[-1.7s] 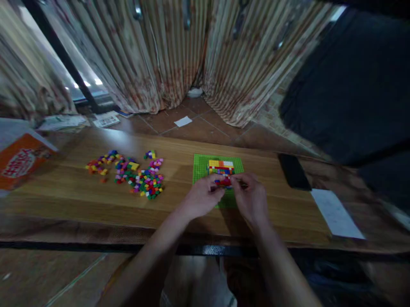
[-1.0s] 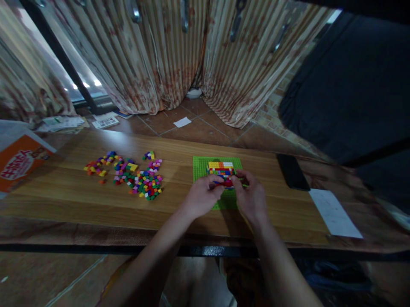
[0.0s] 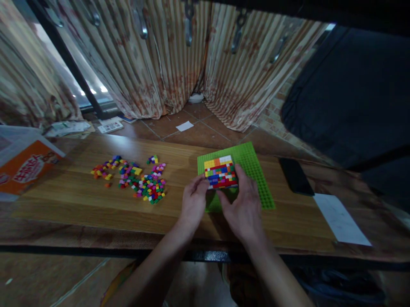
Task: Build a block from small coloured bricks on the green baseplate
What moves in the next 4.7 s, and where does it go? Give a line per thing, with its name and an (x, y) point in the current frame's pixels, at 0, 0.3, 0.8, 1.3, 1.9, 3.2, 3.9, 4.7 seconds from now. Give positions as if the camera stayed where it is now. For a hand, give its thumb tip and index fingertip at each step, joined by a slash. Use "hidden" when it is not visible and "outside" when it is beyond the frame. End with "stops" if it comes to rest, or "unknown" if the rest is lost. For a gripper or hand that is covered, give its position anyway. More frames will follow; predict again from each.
green baseplate with multicoloured brick block: (232, 177) (233, 175) (220, 182) (216, 184) (218, 185) stops
long yellow brick: (136, 171) (136, 171) (136, 171) (136, 171) (137, 172) (181, 180) (187, 183) (175, 182)
small green brick: hidden hidden hidden hidden hidden (181, 187) (190, 191) hidden
left hand: (208, 180)/(211, 178) (206, 180)/(210, 179) (204, 181)/(206, 177) (170, 177)/(177, 177) (132, 174)/(142, 167) (182, 182)/(181, 179) (193, 184)/(189, 186) (177, 185)/(176, 186)
right hand: (222, 189)/(235, 163) (221, 188)/(228, 163) (218, 189)/(230, 172) (216, 187)/(220, 171) (201, 187)/(198, 181) (190, 182)/(188, 187) (191, 180)/(191, 186) (173, 182)/(174, 190)

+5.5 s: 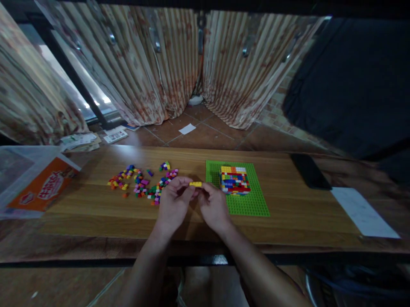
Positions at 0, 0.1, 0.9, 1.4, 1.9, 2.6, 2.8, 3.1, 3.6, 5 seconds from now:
long yellow brick: (196, 184) (205, 185) (236, 184) stops
small green brick: hidden hidden (261, 180) hidden hidden (249, 180) (247, 180) (246, 180) hidden hidden
left hand: (199, 186)/(193, 184) (207, 187)/(203, 185) (233, 185)/(237, 184) (232, 186)/(238, 187) (230, 186)/(235, 190) (181, 179)/(184, 177) (166, 190)/(169, 189) (172, 195)/(178, 192) (177, 192)/(182, 190) (217, 184)/(218, 176)
right hand: (199, 192)/(190, 191) (212, 185)/(206, 183) (264, 179)/(260, 178) (243, 182)/(245, 179) (240, 182)/(244, 176) (252, 180)/(254, 178) (247, 181)/(250, 178) stops

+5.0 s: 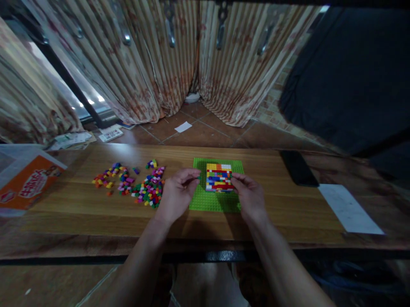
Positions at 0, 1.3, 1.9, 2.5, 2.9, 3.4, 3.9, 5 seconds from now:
left hand: (199, 181)/(200, 173) (217, 178)/(223, 176) (215, 180)/(223, 175) (213, 182)/(223, 172) (213, 183)/(224, 171) (194, 180)/(203, 171) (166, 194)/(179, 190) (206, 180)/(212, 178)
right hand: (231, 178)/(232, 176) (232, 178)/(232, 177) (232, 178)/(231, 176) (234, 183)/(224, 178) (230, 188)/(216, 181) (230, 185)/(222, 179) (230, 181)/(224, 179) (235, 180)/(228, 177)

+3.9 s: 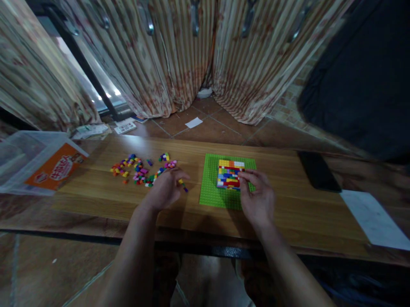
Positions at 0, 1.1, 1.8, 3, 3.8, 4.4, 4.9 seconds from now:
left hand: (178, 186)/(189, 183) (218, 175)/(224, 174) (228, 175)/(234, 175) (224, 178)/(230, 172) (223, 179)/(230, 172) unknown
right hand: (243, 178)/(237, 175) (248, 177)/(240, 174) (250, 178)/(242, 174) (244, 181)/(233, 175) (239, 184)/(227, 177) (246, 179)/(238, 175) (243, 178)/(237, 175)

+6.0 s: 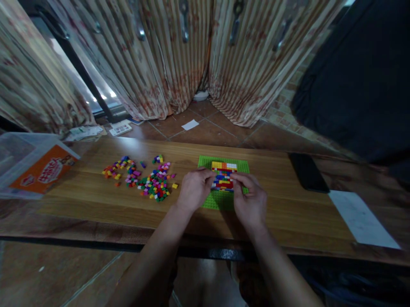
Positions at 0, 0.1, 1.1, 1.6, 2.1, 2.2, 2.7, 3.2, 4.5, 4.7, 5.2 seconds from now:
small yellow brick: (175, 186) (175, 186) (175, 186) (175, 186) (175, 186) (175, 187) (199, 178) (212, 176) hidden hidden (214, 172)
left hand: (213, 178)/(219, 177) (213, 177)/(219, 177) (213, 178)/(214, 183) (201, 174)/(207, 171) (171, 187)/(177, 187) (172, 190)/(178, 190) (197, 179)/(203, 179) (212, 176)/(214, 177) (205, 166)/(203, 172) (211, 173)/(211, 176) (212, 178)/(216, 177)

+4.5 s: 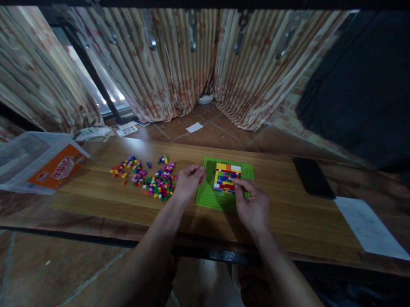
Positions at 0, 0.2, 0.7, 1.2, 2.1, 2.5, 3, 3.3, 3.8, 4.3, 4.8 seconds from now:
left hand: (208, 168)/(206, 173) (215, 175)/(214, 178) (215, 179)/(219, 178) (216, 180)/(219, 177) (215, 180)/(220, 178) (195, 170)/(201, 168) (163, 163)/(165, 161) (154, 165)/(156, 162) (152, 166)/(155, 165) (161, 169)/(165, 167) (205, 184)/(211, 179)
right hand: (238, 185)/(229, 182) (237, 184)/(229, 181) (237, 184)/(228, 182) (230, 187)/(220, 179) (226, 189)/(217, 178) (229, 186)/(222, 180) (184, 198)/(177, 196) (174, 196)/(169, 193) (173, 194)/(166, 189) (176, 191)/(173, 190) (207, 181)/(208, 179)

